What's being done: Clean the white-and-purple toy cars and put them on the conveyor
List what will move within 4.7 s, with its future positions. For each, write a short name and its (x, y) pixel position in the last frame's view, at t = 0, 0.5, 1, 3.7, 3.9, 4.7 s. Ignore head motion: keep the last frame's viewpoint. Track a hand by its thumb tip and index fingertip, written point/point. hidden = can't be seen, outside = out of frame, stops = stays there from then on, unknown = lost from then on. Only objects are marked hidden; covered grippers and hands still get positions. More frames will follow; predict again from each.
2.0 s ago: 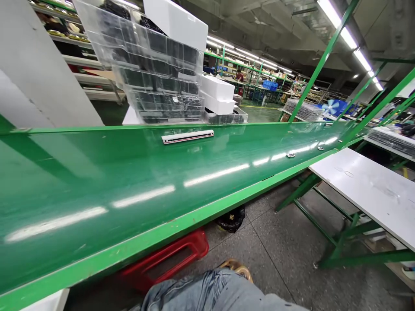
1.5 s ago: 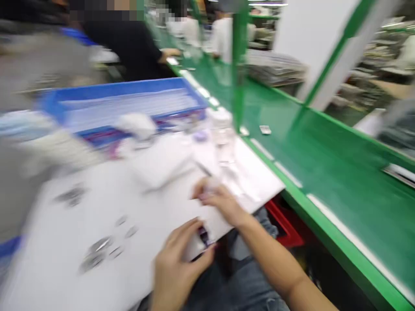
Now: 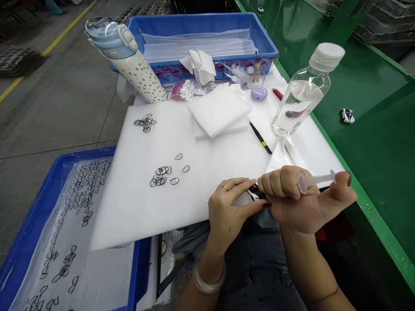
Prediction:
white-and-purple toy car: (255, 193) (257, 193) (248, 186) stops
clear plastic syringe: (310, 181) (300, 186) (214, 102) stops
clear bottle with white cap: (303, 93) (303, 93) (303, 93) (341, 81) (335, 85) (307, 104)
white wiping cloth: (285, 155) (285, 155) (285, 155) (337, 117) (321, 127) (243, 180)
left hand: (264, 197)/(256, 181) (263, 197)/(255, 182) (252, 200)/(250, 176) (224, 185)/(229, 181) (224, 188)/(228, 183) (217, 189)/(225, 184)
right hand: (351, 165)/(298, 199) (383, 183)/(303, 212) (220, 95)/(223, 86) (359, 61)/(334, 76) unknown

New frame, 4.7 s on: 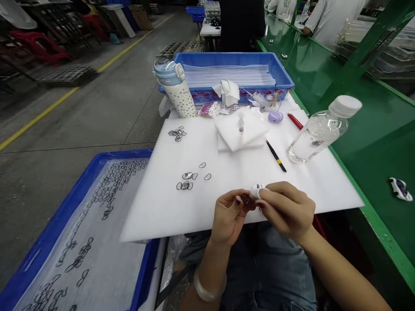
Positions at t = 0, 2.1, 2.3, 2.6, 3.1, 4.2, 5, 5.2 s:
white-and-purple toy car: (258, 188) (258, 188) (258, 188) (258, 188) (258, 188) (263, 198) stops
white-and-purple toy car: (401, 189) outside outside (325, 179) stops
white wiping cloth: (258, 194) outside outside (334, 178) (251, 211) (278, 199) (289, 166) (289, 166)
small black-rimmed clear window piece: (249, 197) hidden (218, 202) (255, 203) hidden hidden hidden hidden
right hand: (261, 200)/(255, 200) outside (403, 199)/outside (327, 182)/(326, 174) (259, 219)/(250, 213) (272, 197)/(270, 197) (280, 196)/(275, 193) (272, 209)/(266, 203)

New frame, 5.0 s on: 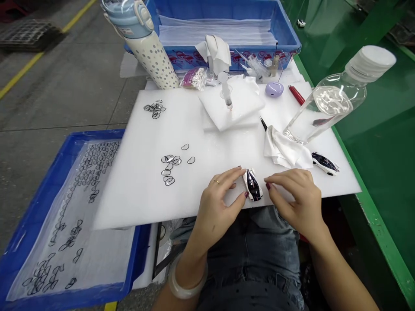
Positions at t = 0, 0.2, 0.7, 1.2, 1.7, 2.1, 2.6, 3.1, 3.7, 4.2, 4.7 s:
white-and-purple toy car: (252, 185) (250, 185) (251, 186) (252, 187) (251, 188) (251, 188) (251, 188) (252, 186) outside stops
white-and-purple toy car: (325, 163) (325, 163) (325, 163) (325, 163) (325, 163) (325, 163) (325, 163) (325, 163) (325, 163) (230, 187) (239, 189)
left hand: (243, 192)/(246, 170) (243, 188)/(247, 170) (247, 188)/(249, 172) (248, 192)/(262, 174) (251, 190)/(254, 181) (251, 190)/(253, 182) (249, 191)/(253, 181) (237, 180)/(241, 172) (240, 183)/(243, 178) (231, 193)/(237, 170) (242, 197)/(242, 176)
right hand: (272, 182)/(266, 180) (262, 196)/(256, 190) (267, 195)/(257, 190) (269, 197)/(259, 191) (269, 199)/(258, 192) (270, 199)/(258, 192) (267, 199)/(256, 192) (255, 194)/(262, 167) (337, 169)/(353, 148) (237, 177)/(229, 169) (216, 102)/(219, 108)

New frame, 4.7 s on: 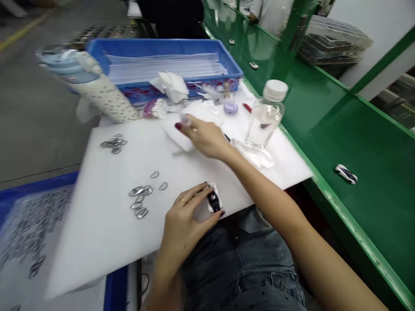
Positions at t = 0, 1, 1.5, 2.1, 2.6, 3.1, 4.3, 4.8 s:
white-and-purple toy car: (214, 200) (214, 189) (214, 189) (215, 191) (214, 196) hidden (209, 192) (209, 192)
clear plastic syringe: (187, 122) (227, 166) (228, 173) (234, 167) (189, 128) stops
white wiping cloth: (255, 155) (255, 155) (255, 155) (255, 155) (255, 155) (255, 155) (263, 170) (270, 179)
left hand: (217, 206)/(213, 188) (219, 192)/(211, 180) (220, 192)/(211, 181) (223, 197)/(212, 183) (218, 207)/(213, 189) unknown
right hand: (174, 129)/(179, 133) (242, 141)/(229, 180) (243, 148)/(228, 187) (233, 132)/(221, 171) (224, 207)/(204, 197) (211, 202)/(207, 196) (269, 164)/(275, 172) unknown

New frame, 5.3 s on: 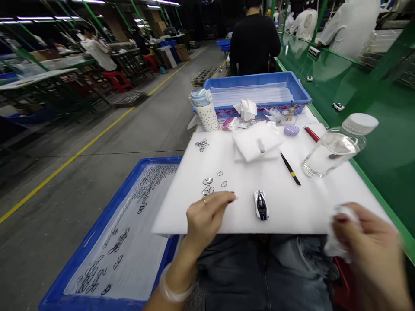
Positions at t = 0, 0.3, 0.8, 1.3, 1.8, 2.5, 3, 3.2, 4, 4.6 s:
white wiping cloth: (340, 233) (278, 267) (269, 249) (263, 214) (282, 208) (276, 204) (300, 205) (301, 210) stops
black tweezers with yellow band: (290, 169) (290, 169) (290, 169) (290, 169) (290, 169) (290, 169) (290, 169) (290, 169) (292, 168) (307, 211)
small black-rimmed clear window piece: (234, 198) (273, 221) (260, 217) (253, 215) (254, 216) (255, 212) (238, 214) (233, 214) stops
left hand: (225, 198)/(235, 196) (264, 224)/(279, 222) (259, 216)/(261, 212) (254, 213)/(254, 209) (251, 213)/(253, 209) (249, 210)/(257, 208) (231, 213)/(239, 213) (231, 211)/(237, 212) stops
right hand: (327, 208)/(329, 216) (271, 210)/(272, 228) (262, 213)/(260, 228) (265, 218)/(258, 213) (286, 209)/(282, 209) (277, 204)/(272, 206) (286, 196)/(287, 194) (298, 180)/(299, 184) (290, 167)/(287, 166) (302, 200)/(300, 198)

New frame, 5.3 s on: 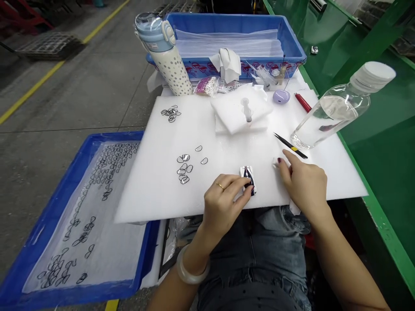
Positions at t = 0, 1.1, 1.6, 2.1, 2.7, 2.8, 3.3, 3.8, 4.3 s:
white-and-purple toy car: (248, 180) (248, 181) (252, 186) (251, 186) (251, 187) (251, 186) (251, 186) (251, 183) outside
white wiping cloth: (285, 180) (296, 188) (314, 197) (273, 183) (270, 186) (279, 183) (300, 214) (332, 169) (332, 169)
left hand: (249, 183)/(251, 181) (245, 184)/(247, 172) (257, 197)/(249, 169) (245, 187)/(249, 172) (245, 186)/(248, 173) (245, 186)/(248, 173) (249, 185)/(250, 172) (232, 182)/(238, 173) (234, 186)/(239, 181)
right hand: (282, 163)/(282, 158) (307, 170)/(302, 182) (322, 186)/(324, 195) (260, 180)/(265, 185) (259, 182)/(263, 186) (264, 180)/(266, 186) (287, 187)/(286, 193) (248, 189)/(252, 169) outside

